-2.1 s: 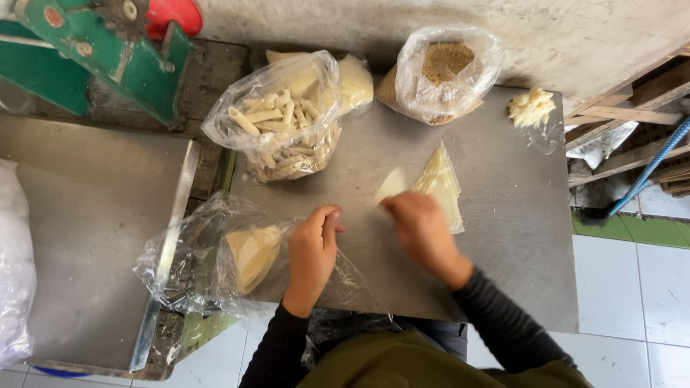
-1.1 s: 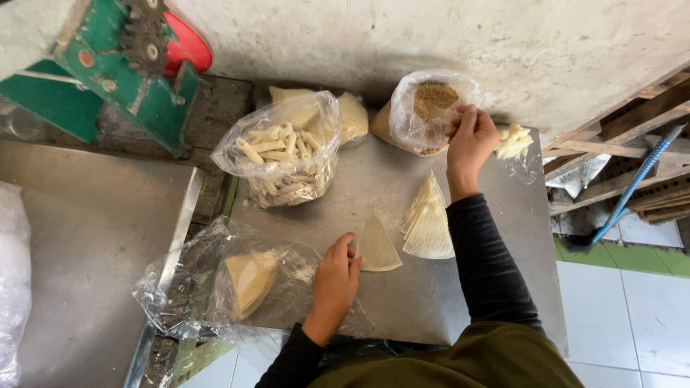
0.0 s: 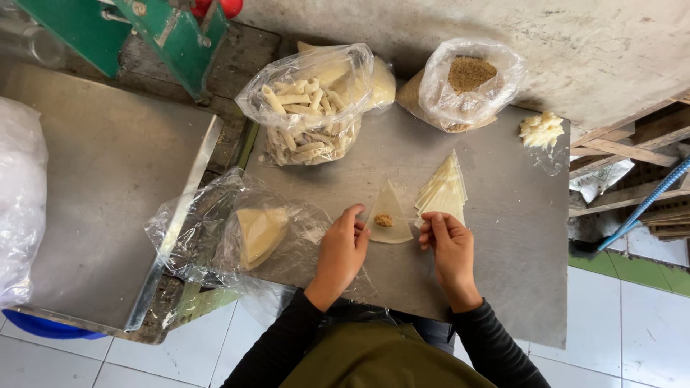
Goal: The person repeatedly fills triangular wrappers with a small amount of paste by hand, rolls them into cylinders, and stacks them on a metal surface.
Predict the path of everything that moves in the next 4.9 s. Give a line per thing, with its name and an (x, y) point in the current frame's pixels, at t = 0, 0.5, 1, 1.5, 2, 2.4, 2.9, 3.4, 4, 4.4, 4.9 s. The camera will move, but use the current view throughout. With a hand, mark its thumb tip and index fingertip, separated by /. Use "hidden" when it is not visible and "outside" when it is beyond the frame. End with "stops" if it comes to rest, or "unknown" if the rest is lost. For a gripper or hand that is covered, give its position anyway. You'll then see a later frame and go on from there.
small clear plastic spoon: (402, 221) (404, 230) (488, 91) hidden hidden hidden hidden hidden hidden hidden hidden
left hand: (369, 230)/(362, 208) (367, 229)/(360, 210) (369, 230)/(367, 207) (386, 229)/(381, 205) (383, 229)/(382, 204) (380, 243)/(390, 218) (386, 225)/(387, 209) (386, 229)/(388, 212) (382, 225)/(390, 212) (385, 214)/(382, 199) (390, 223)/(385, 203)
right hand: (438, 215)/(423, 216) (439, 237)/(430, 234) (532, 107)/(519, 97) (420, 239)/(416, 225) (395, 228)/(392, 220) (400, 234)/(388, 224) (390, 223)/(390, 220) (397, 228)/(400, 225) (397, 227)/(399, 220) (395, 218)/(399, 216) (397, 217)/(400, 212)

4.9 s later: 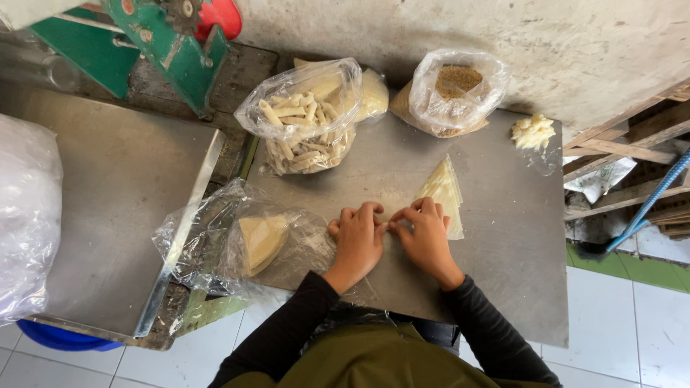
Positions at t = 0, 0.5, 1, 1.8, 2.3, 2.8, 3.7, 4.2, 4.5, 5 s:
thin triangular pastry wrapper: (387, 224) (388, 200) (390, 167) hidden hidden hidden hidden hidden hidden hidden
thin triangular pastry wrapper: hidden hidden hidden (445, 202) (412, 178) (385, 219) stops
small clear plastic spoon: hidden hidden hidden hidden hidden (473, 102) (459, 92) (471, 93) stops
left hand: (385, 230)/(380, 211) (381, 160)/(378, 136) (389, 175)/(379, 146) (402, 231)/(398, 205) (368, 212)/(361, 201) (372, 222)/(361, 204) (368, 227)/(361, 208) stops
right hand: (392, 223)/(394, 219) (388, 163)/(395, 156) (424, 244)/(431, 225) (459, 203)/(454, 203) (407, 200)/(405, 195) (465, 117)/(485, 106) (469, 99)/(466, 98) (497, 94)/(485, 94) (492, 94)/(481, 94) (500, 100)/(485, 101)

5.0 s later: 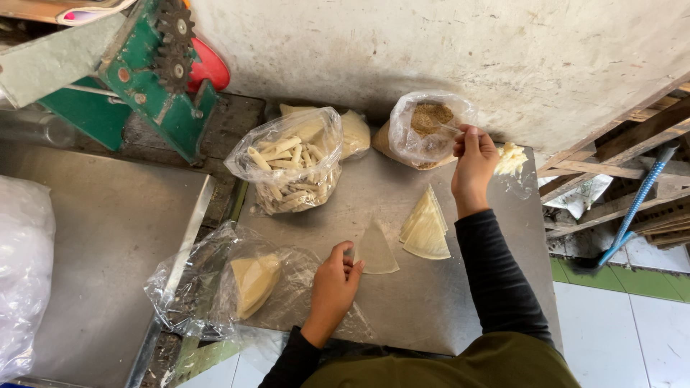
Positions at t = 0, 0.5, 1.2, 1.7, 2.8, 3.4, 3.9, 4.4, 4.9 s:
small clear plastic spoon: (445, 127) (422, 207) (392, 257) (442, 194) hidden hidden hidden hidden hidden
left hand: (361, 263)/(352, 245) (360, 264)/(353, 247) (357, 261)/(350, 245) (357, 263)/(353, 243) (366, 267)/(360, 242) (360, 270)/(360, 244) (364, 262)/(366, 248) (368, 253)/(365, 232) (370, 253)/(362, 241)
right hand: (473, 128)/(460, 129) (462, 205)/(449, 204) (419, 257)/(408, 255) (476, 204)/(465, 206) (397, 266)/(393, 260) (383, 271)/(374, 261) (374, 274)/(372, 260) (378, 255)/(384, 249) (378, 252)/(385, 251)

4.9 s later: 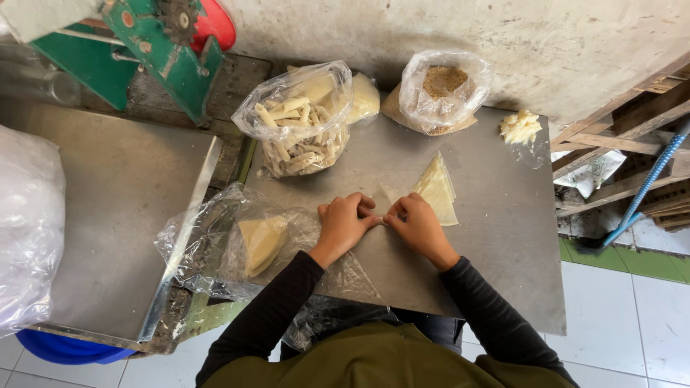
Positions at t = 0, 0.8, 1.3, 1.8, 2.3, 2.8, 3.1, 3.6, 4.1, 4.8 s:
thin triangular pastry wrapper: (384, 213) (383, 215) (383, 191) (382, 191) hidden hidden hidden hidden hidden hidden
thin triangular pastry wrapper: hidden hidden hidden hidden (428, 195) (456, 185) (431, 146) (382, 207) stops
left hand: (379, 219)/(371, 207) (379, 216)/(377, 202) (376, 181)/(365, 156) (383, 194)/(381, 174) (342, 118)/(334, 103) (401, 229)/(400, 208) (353, 239)/(349, 223) (362, 227)/(352, 205) (366, 218)/(359, 192) (368, 218)/(357, 193)
right hand: (386, 219)/(393, 218) (388, 223)/(390, 216) (387, 180)/(394, 168) (417, 180)/(421, 174) (423, 227)/(425, 220) (469, 177)/(467, 172) (439, 161)/(437, 158) (440, 168)/(457, 156) (464, 87)/(460, 84) (505, 87)/(488, 88)

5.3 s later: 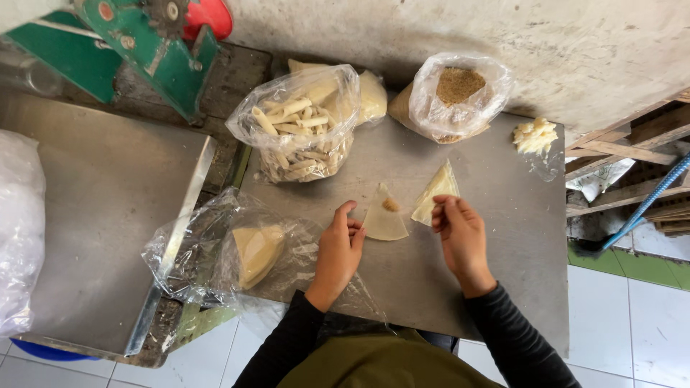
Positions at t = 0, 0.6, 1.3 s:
small clear plastic spoon: (410, 207) (399, 232) (463, 102)
right hand: (451, 201)/(435, 200) (435, 239)/(424, 238) (445, 155)/(467, 131)

